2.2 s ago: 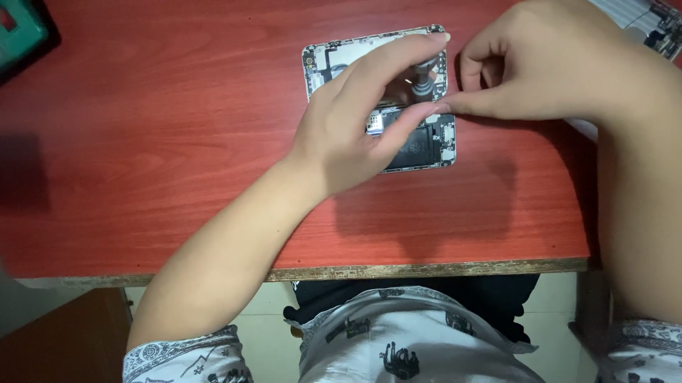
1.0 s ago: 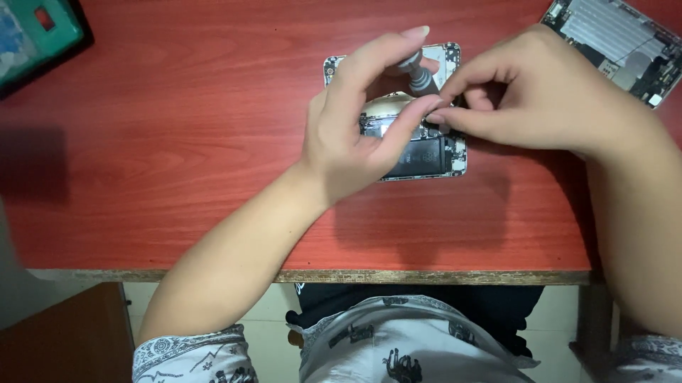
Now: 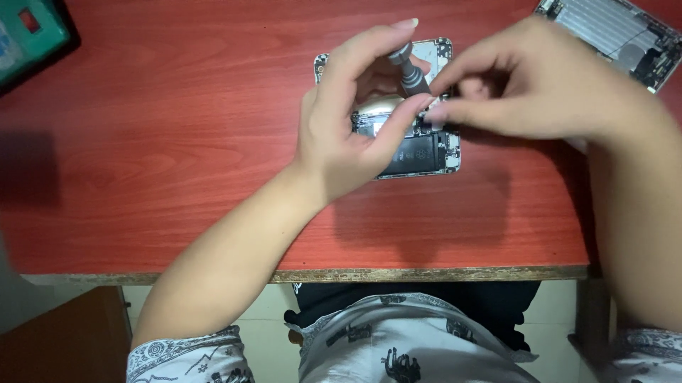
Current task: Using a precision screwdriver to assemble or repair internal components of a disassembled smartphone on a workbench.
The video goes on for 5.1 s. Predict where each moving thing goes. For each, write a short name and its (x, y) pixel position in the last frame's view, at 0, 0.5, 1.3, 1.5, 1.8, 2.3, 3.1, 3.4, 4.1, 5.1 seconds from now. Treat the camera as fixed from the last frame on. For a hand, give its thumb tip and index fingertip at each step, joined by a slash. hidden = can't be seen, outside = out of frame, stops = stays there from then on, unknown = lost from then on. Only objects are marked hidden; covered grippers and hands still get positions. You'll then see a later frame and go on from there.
gray precision screwdriver: (412, 78) (428, 91) (429, 92) (430, 94) (422, 86) (411, 77) (420, 89) (424, 93) (447, 113) (449, 137)
left hand: (425, 98)/(403, 32) (434, 116)/(439, 56) (435, 117)/(442, 59) (437, 119)/(444, 63) (434, 113)/(431, 53) (427, 101)/(403, 37) (430, 110)/(427, 47) (433, 113)/(434, 54) (459, 118)/(463, 97) (468, 132)/(449, 137)
right hand: (433, 115)/(436, 112) (455, 115)/(486, 116) (458, 116)/(487, 117) (457, 115)/(488, 117) (450, 118)/(469, 117) (429, 122)/(443, 125) (451, 114)/(481, 117) (454, 117)/(483, 117) (460, 111)/(489, 116) (463, 120)/(483, 119)

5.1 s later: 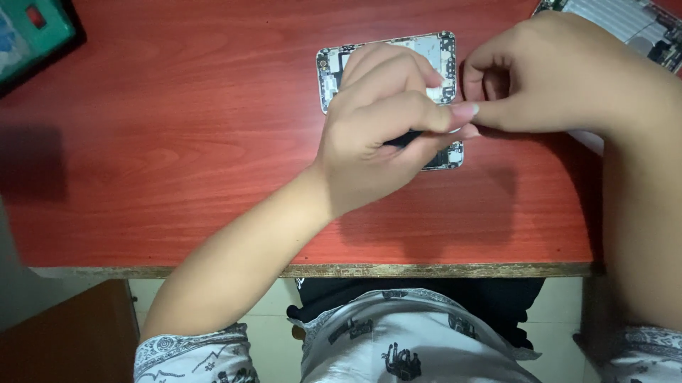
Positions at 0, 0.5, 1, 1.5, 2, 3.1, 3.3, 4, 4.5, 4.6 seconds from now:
gray precision screwdriver: (453, 129) (449, 119) (439, 109) (332, 13) (367, 22) (369, 22) (367, 20) (361, 18) stops
left hand: (472, 124)/(452, 129) (440, 113)/(451, 124) (438, 108)/(436, 112) (339, 10)/outside (383, 42)/outside (387, 43)/(356, 2) (387, 41)/(349, 2) (389, 41)/outside stops
right hand: (468, 114)/(487, 113) (467, 112)/(488, 114) (457, 112)/(491, 115) (435, 119)/(491, 117) (428, 116)/(491, 113) (421, 87)/(473, 91) (406, 90)/(420, 78) (396, 78)/(402, 75) (400, 75)/(403, 69) (396, 76)/(401, 61)

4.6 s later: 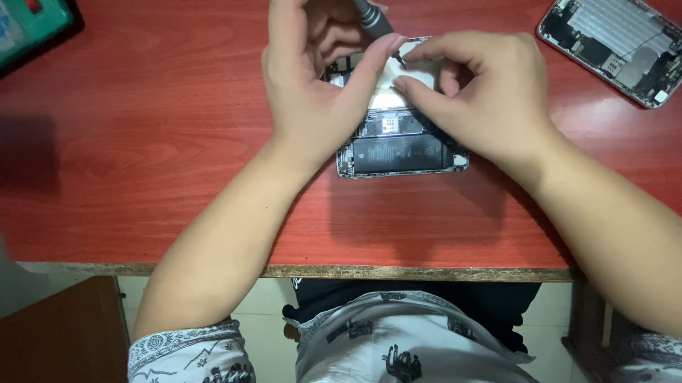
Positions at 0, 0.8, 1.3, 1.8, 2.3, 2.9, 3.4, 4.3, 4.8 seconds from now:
gray precision screwdriver: (373, 18) (368, 13) (370, 17) (427, 75) (419, 69) (425, 75) (435, 92) (441, 102) (435, 94)
left hand: (400, 42)/outside (399, 38)/outside (384, 27)/outside (441, 99)/(433, 24) (434, 91)/(424, 17) (437, 97)/(440, 31) (452, 93)/(439, 80) (461, 103)/(444, 96) (441, 93)/(441, 94)
right hand: (404, 78)/(409, 63) (420, 60)/(428, 49) (484, 10)/(505, 52) (458, 108)/(503, 113) (457, 109)/(507, 116) (457, 109)/(507, 116) (451, 109)/(508, 116) (459, 107)/(506, 115) (450, 110)/(509, 115)

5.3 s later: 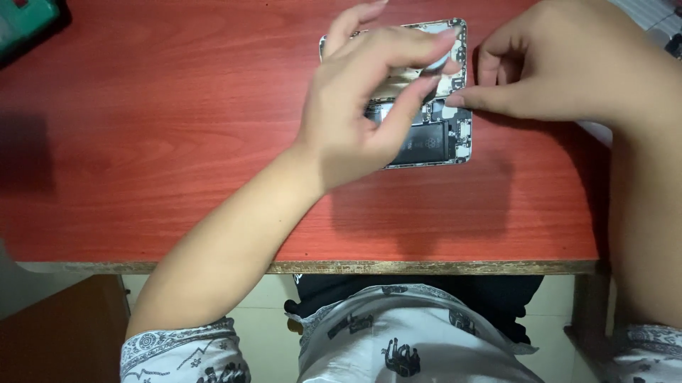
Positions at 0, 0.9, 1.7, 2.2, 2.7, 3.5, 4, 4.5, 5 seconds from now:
gray precision screwdriver: (434, 68) (372, 14) (392, 25) (394, 30) (399, 32) (411, 44) (399, 43) (469, 112) (468, 114)
left hand: (431, 76)/(441, 54) (388, 28)/outside (412, 52)/outside (409, 53)/outside (408, 53)/outside (421, 62)/(411, 2) (417, 67)/outside (472, 128)/(487, 83) (473, 129)/(487, 83)
right hand: (453, 102)/(511, 107) (446, 65)/(449, 60) (413, 85)/(427, 86) (411, 79)/(427, 81) (421, 77)/(426, 76) (422, 80)/(437, 86) (493, 4)/(497, 37) (478, 100)/(520, 108) (481, 102)/(505, 109)

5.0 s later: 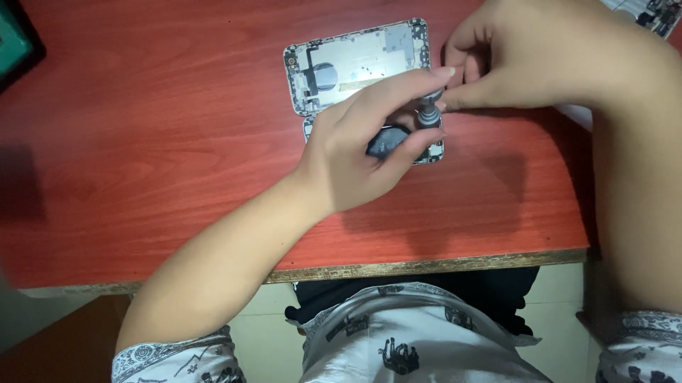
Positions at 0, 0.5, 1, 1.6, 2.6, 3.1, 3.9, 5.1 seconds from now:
gray precision screwdriver: (428, 113) (428, 108) (425, 105) (424, 104) hidden hidden (333, 9) (363, 40)
left hand: (436, 127)/(441, 82) (438, 123)/(438, 75) (436, 122)/(433, 68) (434, 122)/(431, 67) (447, 151)/(464, 163) (473, 166)/(481, 151) (350, 28)/outside (381, 61)/outside
right hand: (450, 98)/(474, 103) (447, 98)/(472, 100) (448, 97)/(468, 103) (445, 98)/(469, 105) (445, 102)/(476, 98) (460, 99)/(481, 101) (444, 68)/(467, 77) (397, 77)/(405, 68)

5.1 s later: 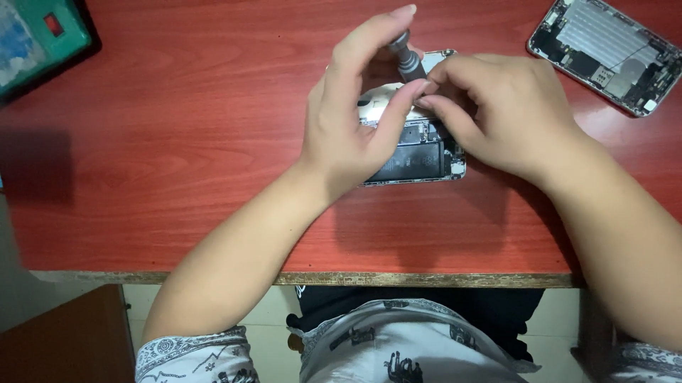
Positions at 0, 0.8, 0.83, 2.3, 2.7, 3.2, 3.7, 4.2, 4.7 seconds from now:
gray precision screwdriver: (409, 64) (432, 121) (439, 131) hidden hidden (379, 45) (379, 40) (373, 36) (392, 55)
left hand: (421, 83)/(398, 16) (439, 139)/(426, 85) (444, 148)/(437, 94) (469, 172)/(486, 190) (460, 169)/(489, 193) (401, 75)/(392, 21) (388, 53)/(363, 10) (383, 51)/(361, 15) (411, 79)/(358, 9)
right hand: (427, 99)/(434, 92) (473, 69)/(522, 101) (466, 85)/(511, 109) (466, 127)/(505, 130) (472, 128)/(497, 129) (448, 133)/(497, 131) (447, 134)/(500, 128) (446, 130)/(499, 132) (421, 114)/(429, 93)

